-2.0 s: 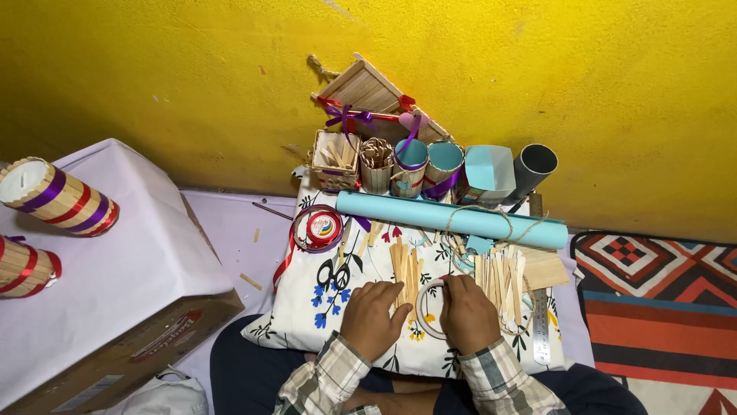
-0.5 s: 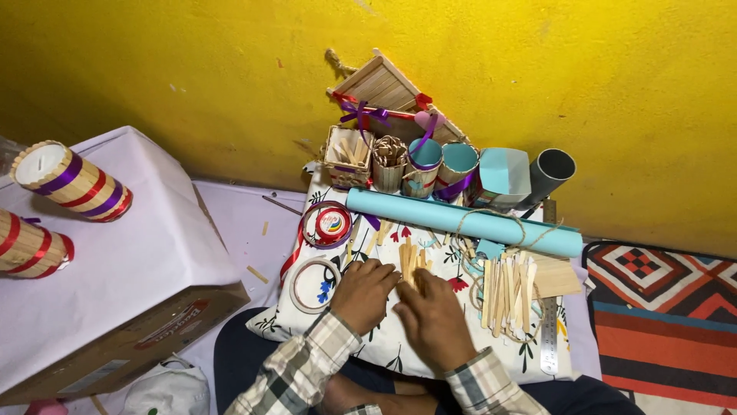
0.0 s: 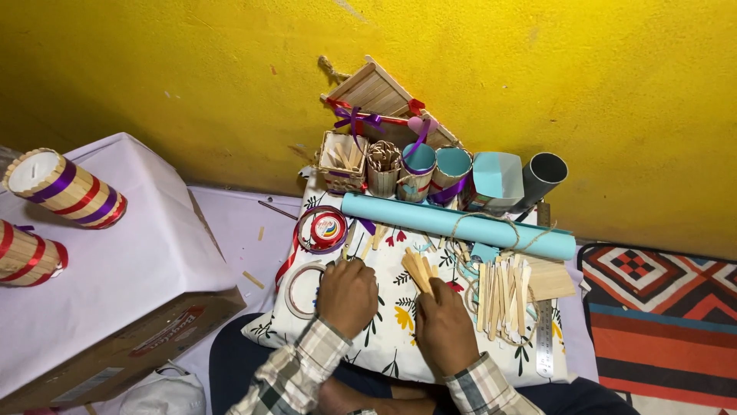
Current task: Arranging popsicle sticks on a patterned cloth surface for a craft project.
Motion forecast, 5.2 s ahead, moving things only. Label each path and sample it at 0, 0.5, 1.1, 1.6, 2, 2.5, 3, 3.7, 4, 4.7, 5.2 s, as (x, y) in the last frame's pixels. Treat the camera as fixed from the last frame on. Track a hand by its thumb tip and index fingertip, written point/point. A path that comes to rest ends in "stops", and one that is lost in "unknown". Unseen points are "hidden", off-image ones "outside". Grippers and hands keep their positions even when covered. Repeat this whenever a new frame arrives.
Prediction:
bundle of popsicle sticks: (420, 274) (423, 281) (412, 291) (414, 296) (412, 302) (413, 306) (420, 305) (431, 304) stops
small bunch of popsicle sticks: hidden hidden hidden hidden hidden hidden (396, 285) (359, 247) (357, 245) (356, 242) (356, 256)
left hand: (370, 278)/(368, 279) (420, 303)/(414, 288) (414, 298)/(421, 286) (419, 303)/(423, 305) (411, 295)/(421, 299) (416, 305)/(423, 302) (414, 306)/(412, 302) (360, 272)/(351, 251) (348, 267)/(349, 267) (352, 266)/(351, 261) (425, 323)/(426, 305)
right hand: (419, 309)/(422, 301) (432, 304)/(440, 292) (423, 304)/(422, 294) (420, 312)/(419, 288) (422, 316)/(420, 292) (421, 312)/(417, 293) (426, 306)/(422, 303) (429, 299)/(423, 293) (428, 300)/(421, 295) (427, 302)/(421, 297) (430, 303)/(426, 293)

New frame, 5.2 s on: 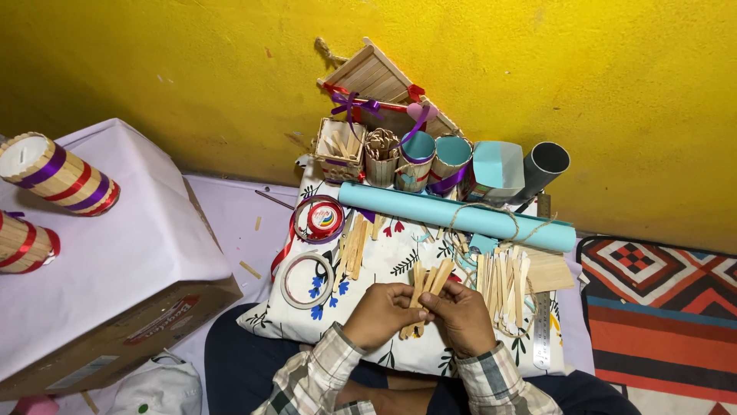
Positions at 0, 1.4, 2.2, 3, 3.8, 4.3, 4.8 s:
bundle of popsicle sticks: (425, 297) (416, 302) (412, 299) (410, 297) (379, 292) (393, 295) (397, 304)
left hand: (422, 316)/(424, 299) (415, 314)/(421, 314) (419, 313)/(418, 308) (414, 305)/(413, 310) (396, 297)/(392, 294) (410, 305)/(409, 301) (408, 305)/(416, 300)

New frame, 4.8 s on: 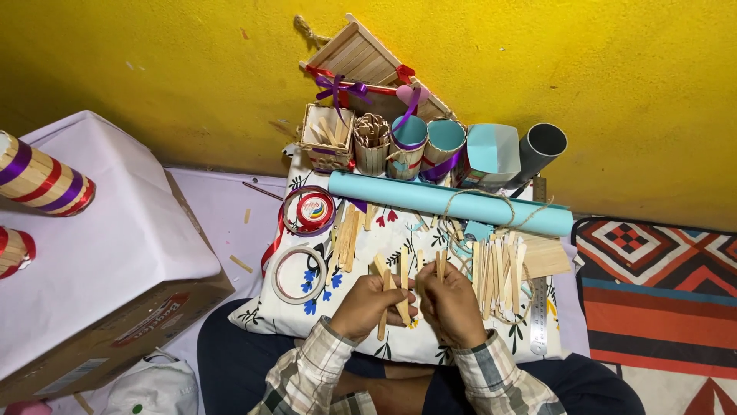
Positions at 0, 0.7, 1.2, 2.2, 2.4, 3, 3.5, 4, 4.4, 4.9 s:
bundle of popsicle sticks: (393, 293) (387, 295) (426, 288) (439, 282) (419, 285) (426, 287) (430, 287) (438, 288) (439, 286) (418, 275)
single popsicle stick: hidden hidden (385, 312) (390, 282) (390, 281) (401, 287) (406, 288) (387, 275) (397, 283) (353, 291)
left hand: (403, 293)/(412, 288) (397, 290)/(414, 284) (400, 287)/(411, 287) (388, 287)/(390, 289) (387, 287)/(389, 287) (399, 298)/(400, 297) (404, 300)/(401, 292) (385, 280)/(391, 276) (395, 285)/(394, 288) (354, 292)/(355, 292)
right hand: (425, 279)/(422, 276) (403, 296)/(405, 292) (408, 292)/(408, 297) (421, 291)/(422, 297) (410, 298)/(415, 308) (406, 294)/(406, 301) (411, 296)/(410, 298) (417, 295)/(414, 298) (418, 283)/(409, 290) (398, 279)/(393, 266)

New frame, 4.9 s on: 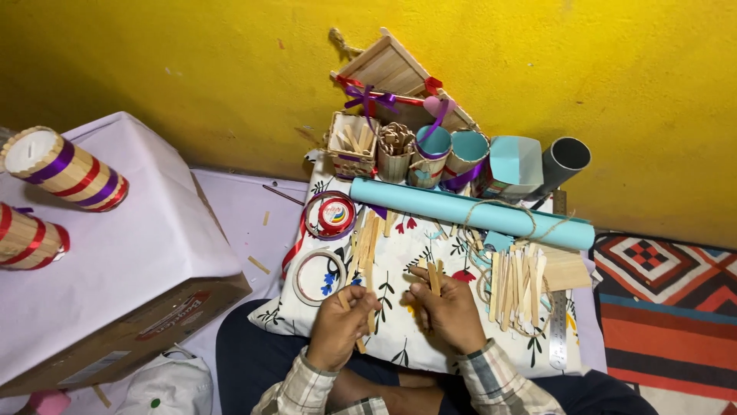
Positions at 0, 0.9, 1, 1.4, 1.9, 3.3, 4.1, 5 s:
bundle of popsicle sticks: (435, 282) (366, 244) stops
single popsicle stick: (443, 276) (443, 276) (443, 276) (443, 276) (443, 276) (443, 276) (443, 276) (453, 295)
single popsicle stick: (370, 296) (359, 300) (369, 311) (396, 340) (412, 345) (398, 292) (400, 282) (402, 281)
left hand: (371, 297)/(372, 297) (358, 298)/(361, 304) (371, 309)/(366, 314) (401, 351)/(393, 345) (400, 363)/(404, 362) (376, 248)/(368, 234) (420, 323)/(422, 293) (402, 299)/(396, 292)
right hand: (415, 286)/(410, 273) (376, 278)/(376, 284) (384, 295)/(376, 297) (410, 330)/(396, 326) (409, 341)/(406, 355) (408, 270)/(405, 264) (455, 312)/(451, 306) (444, 312)/(441, 304)

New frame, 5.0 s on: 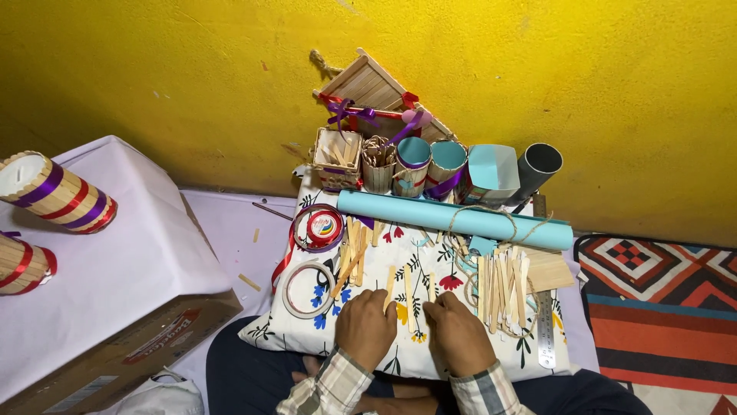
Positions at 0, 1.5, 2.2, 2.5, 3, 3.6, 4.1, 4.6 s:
single popsicle stick: (432, 295) (425, 328) (425, 328) (425, 328) (421, 323) (408, 332) (406, 325) (404, 325)
single popsicle stick: (409, 297) (410, 272) (397, 291) (403, 295) stops
single popsicle stick: (389, 289) (407, 271) stops
left hand: (390, 307)/(383, 300) (370, 268)/(380, 269) (370, 301)/(366, 301) (357, 308)/(360, 304) (418, 338)/(410, 325) (386, 339)/(385, 338) (380, 327)/(383, 325) (376, 328)/(377, 328)
right hand: (431, 317)/(427, 309) (454, 293)/(445, 279) (400, 301)/(399, 300) (430, 312)/(428, 311) (432, 323)/(428, 315) (427, 309)/(424, 303) (437, 339)/(432, 328) (435, 338)/(430, 330)

